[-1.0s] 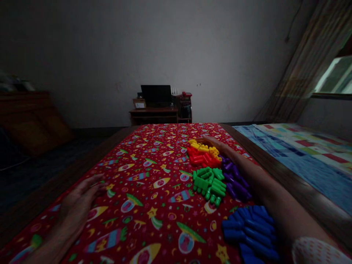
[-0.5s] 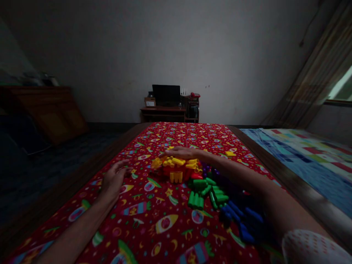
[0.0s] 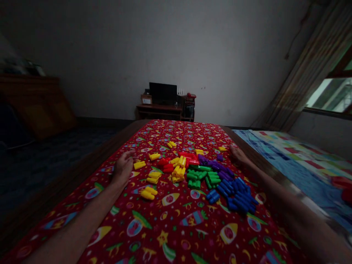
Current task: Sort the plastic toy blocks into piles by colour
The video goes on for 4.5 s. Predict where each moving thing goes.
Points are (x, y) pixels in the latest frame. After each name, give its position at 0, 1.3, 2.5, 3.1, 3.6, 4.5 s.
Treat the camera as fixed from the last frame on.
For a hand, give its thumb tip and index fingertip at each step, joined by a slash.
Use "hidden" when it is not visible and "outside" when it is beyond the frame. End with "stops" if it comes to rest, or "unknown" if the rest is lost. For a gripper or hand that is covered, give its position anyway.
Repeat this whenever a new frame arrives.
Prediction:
yellow three-prong block: (154, 177) (154, 177) (143, 179) (143, 179) (143, 179) hidden
blue two-prong block: (213, 197) (197, 194) (201, 192) stops
left hand: (132, 159)/(134, 152) (156, 161)/(158, 154) (184, 180)/(190, 173) (153, 148)/(157, 141) (159, 138)/(161, 140) (145, 186)/(151, 164)

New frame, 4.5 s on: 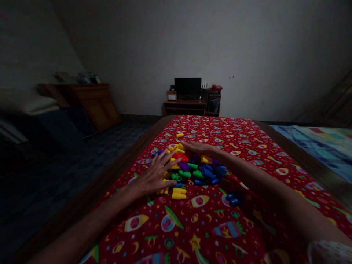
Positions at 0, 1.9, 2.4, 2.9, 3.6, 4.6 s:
left hand: (175, 181)/(180, 160) (165, 140)/(169, 135) (168, 135)/(170, 135) (208, 135)/(213, 140) (169, 162)/(167, 152) (178, 139)/(178, 137)
right hand: (182, 142)/(178, 146) (168, 190)/(160, 174) (200, 144)/(197, 142) (217, 135)/(208, 141) (227, 135)/(218, 142) (236, 131)/(226, 137)

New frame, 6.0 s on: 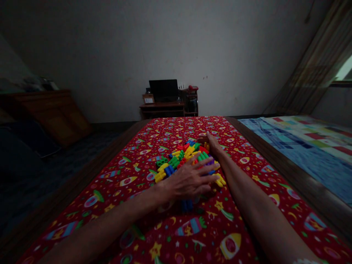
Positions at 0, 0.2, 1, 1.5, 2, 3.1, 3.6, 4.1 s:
yellow two-prong block: hidden hidden (211, 158) (211, 158) (209, 156) (207, 156) (202, 157) (232, 138)
purple three-prong block: hidden (191, 183) (190, 169) stops
left hand: (210, 189)/(220, 181) (226, 226)/(239, 219) (178, 177)/(182, 161) (183, 163)/(177, 142) (211, 169)/(214, 166) (215, 200)/(222, 200) (212, 199)/(222, 200) (212, 198)/(222, 199)
right hand: (207, 130)/(199, 137) (207, 131)/(199, 137) (206, 130)/(199, 137) (204, 130)/(198, 140) (209, 130)/(201, 136) (230, 136)/(229, 138) (205, 160)/(206, 161) (233, 138)/(233, 141)

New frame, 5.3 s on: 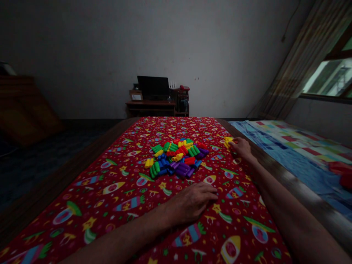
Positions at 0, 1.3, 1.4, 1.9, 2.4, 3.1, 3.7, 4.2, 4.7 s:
yellow toy block: hidden (201, 135) (212, 134) (223, 138) (223, 138) hidden hidden hidden hidden
yellow toy block: (182, 144) (182, 144) (182, 144) (182, 144) (182, 145) (218, 133) hidden hidden hidden
yellow toy block: (178, 157) (178, 157) (178, 157) (178, 157) (178, 157) (179, 158) (171, 144) (218, 133) hidden
yellow toy block: (158, 153) (158, 153) (158, 153) (158, 153) (158, 153) hidden hidden (159, 153) (161, 146)
left hand: (209, 201)/(220, 202) (211, 203)/(221, 203) (211, 203)/(221, 203) (211, 203)/(222, 203) (210, 202)/(221, 203) (178, 160)/(177, 160) (168, 143)/(169, 144) (160, 156)/(163, 154) (162, 146)/(157, 137)
right hand: (230, 143)/(232, 143) (205, 134)/(206, 140) (215, 134)/(215, 138) (199, 135)/(195, 133) (188, 147)/(180, 143) (217, 134)/(216, 132) (174, 147)/(173, 147) (221, 134)/(220, 134) (195, 135)/(191, 132)

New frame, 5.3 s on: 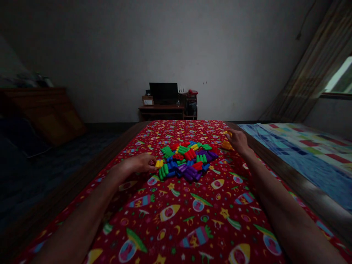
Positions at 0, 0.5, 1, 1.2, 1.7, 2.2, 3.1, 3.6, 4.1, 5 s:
yellow toy block: (159, 164) (162, 165) (165, 161) (165, 151) (210, 132) hidden hidden hidden hidden hidden
yellow toy block: hidden hidden hidden hidden hidden hidden (208, 134) (236, 137) hidden hidden
yellow toy block: hidden hidden hidden hidden hidden hidden hidden (179, 149) (191, 138) hidden
left hand: (155, 169)/(154, 168) (159, 169)/(164, 165) (166, 164)/(167, 164) (169, 156)/(167, 158) (174, 155)/(174, 152) (180, 153)/(182, 146) (182, 142)/(184, 139) (178, 150)/(181, 149) (193, 141)/(191, 136) (172, 146)/(173, 149)
right hand: (226, 135)/(227, 133) (205, 140)/(203, 141) (183, 158)/(180, 160) (180, 157)/(176, 154) (213, 132)/(211, 134) (236, 134)/(235, 133) (211, 132)/(210, 136) (236, 133)/(236, 134) (196, 139)/(191, 135) (207, 143)/(203, 140)

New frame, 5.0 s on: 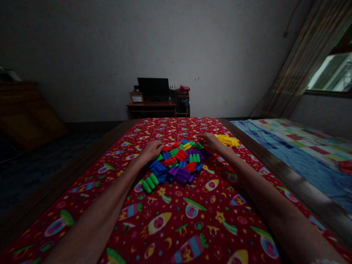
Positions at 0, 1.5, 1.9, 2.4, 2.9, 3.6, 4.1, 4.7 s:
yellow toy block: (187, 147) (216, 138) (227, 131) hidden hidden hidden hidden hidden
purple three-prong block: (183, 175) (183, 175) (183, 175) (183, 175) (183, 175) (182, 181) (176, 201) (176, 201)
red toy block: (190, 167) (190, 167) (190, 167) (190, 167) (190, 167) (189, 172) (189, 187) (189, 187)
red toy block: hidden (211, 146) (211, 146) (211, 146) (211, 146) (201, 150) (194, 153) (203, 141)
right hand: (201, 141)/(196, 139) (216, 149)/(216, 145) (225, 132)/(227, 132) (217, 132)/(218, 135) (192, 145)/(189, 147) (184, 151)/(180, 147) (195, 150)/(188, 146) (183, 144)/(173, 138)

